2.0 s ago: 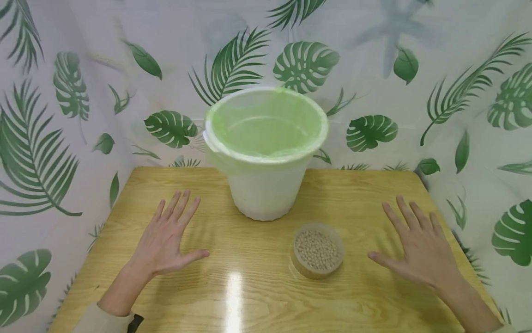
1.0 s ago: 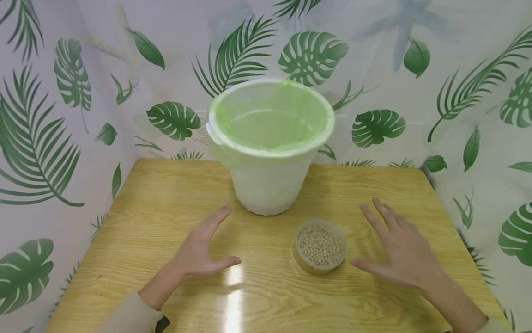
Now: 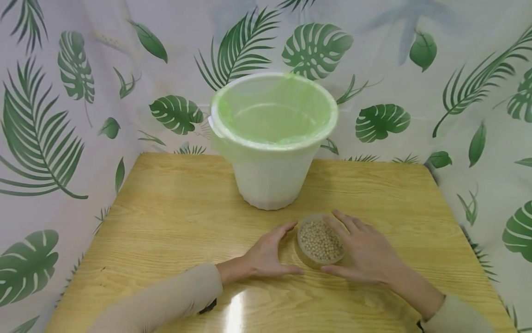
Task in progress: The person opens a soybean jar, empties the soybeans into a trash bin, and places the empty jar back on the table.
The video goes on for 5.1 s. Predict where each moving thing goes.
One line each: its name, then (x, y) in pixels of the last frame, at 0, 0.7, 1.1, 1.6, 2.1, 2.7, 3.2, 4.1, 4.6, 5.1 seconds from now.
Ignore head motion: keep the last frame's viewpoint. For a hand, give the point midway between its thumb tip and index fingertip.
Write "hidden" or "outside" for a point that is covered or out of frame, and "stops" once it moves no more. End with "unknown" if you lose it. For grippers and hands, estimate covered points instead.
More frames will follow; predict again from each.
left hand: (305, 238) (313, 233) (314, 232) (316, 233) (317, 236) stops

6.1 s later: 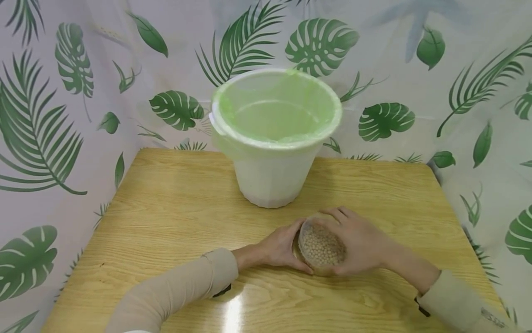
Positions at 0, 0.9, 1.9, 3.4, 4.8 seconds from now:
clear round plastic jar: (320, 248) (322, 248) (317, 249) (267, 183) (261, 84)
translucent round plastic lid: (322, 240) (367, 236) (367, 239) (372, 239) (372, 239)
left hand: (317, 238) (318, 239) (316, 240) (269, 186) (264, 92)
right hand: (323, 236) (363, 229) (358, 221) (324, 139) (320, 140)

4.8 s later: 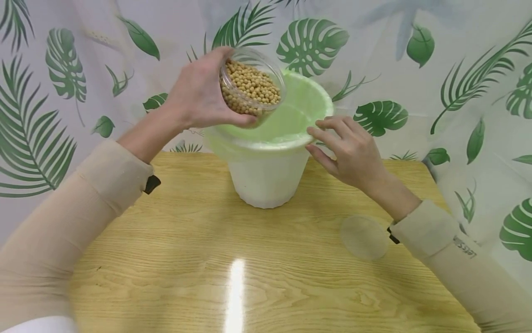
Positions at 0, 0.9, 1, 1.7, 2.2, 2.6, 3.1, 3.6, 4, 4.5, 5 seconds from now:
clear round plastic jar: (251, 85) (263, 100) (263, 99) (260, 97) (257, 96) (255, 95) (255, 92) (254, 90) (255, 86) (256, 81) (257, 77)
left hand: (255, 93) (266, 105) (266, 105) (265, 103) (265, 103) (265, 103) (265, 102) (265, 100) (267, 97) (269, 89) (271, 85)

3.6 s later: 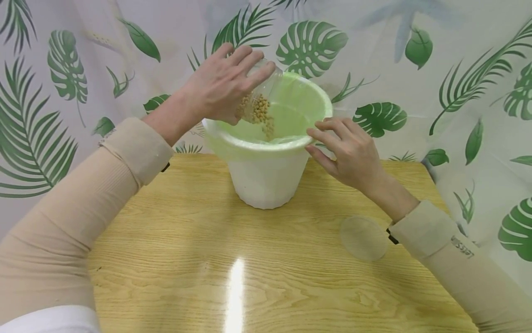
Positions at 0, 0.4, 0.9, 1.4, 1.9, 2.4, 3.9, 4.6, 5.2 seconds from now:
clear round plastic jar: (254, 92) (255, 88) (256, 82) (257, 79) (259, 80) (257, 86) (233, 86) (240, 138) (254, 202)
left hand: (265, 101) (266, 98) (268, 90) (270, 86) (274, 83) (273, 89) (241, 96) (245, 143) (258, 199)

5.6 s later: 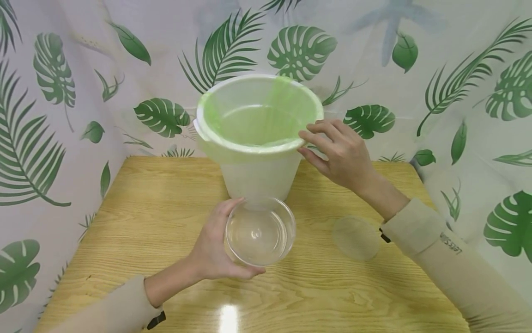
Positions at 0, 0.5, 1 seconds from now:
clear round plastic jar: (259, 232) (267, 248) (273, 254)
left hand: (263, 227) (271, 243) (275, 247)

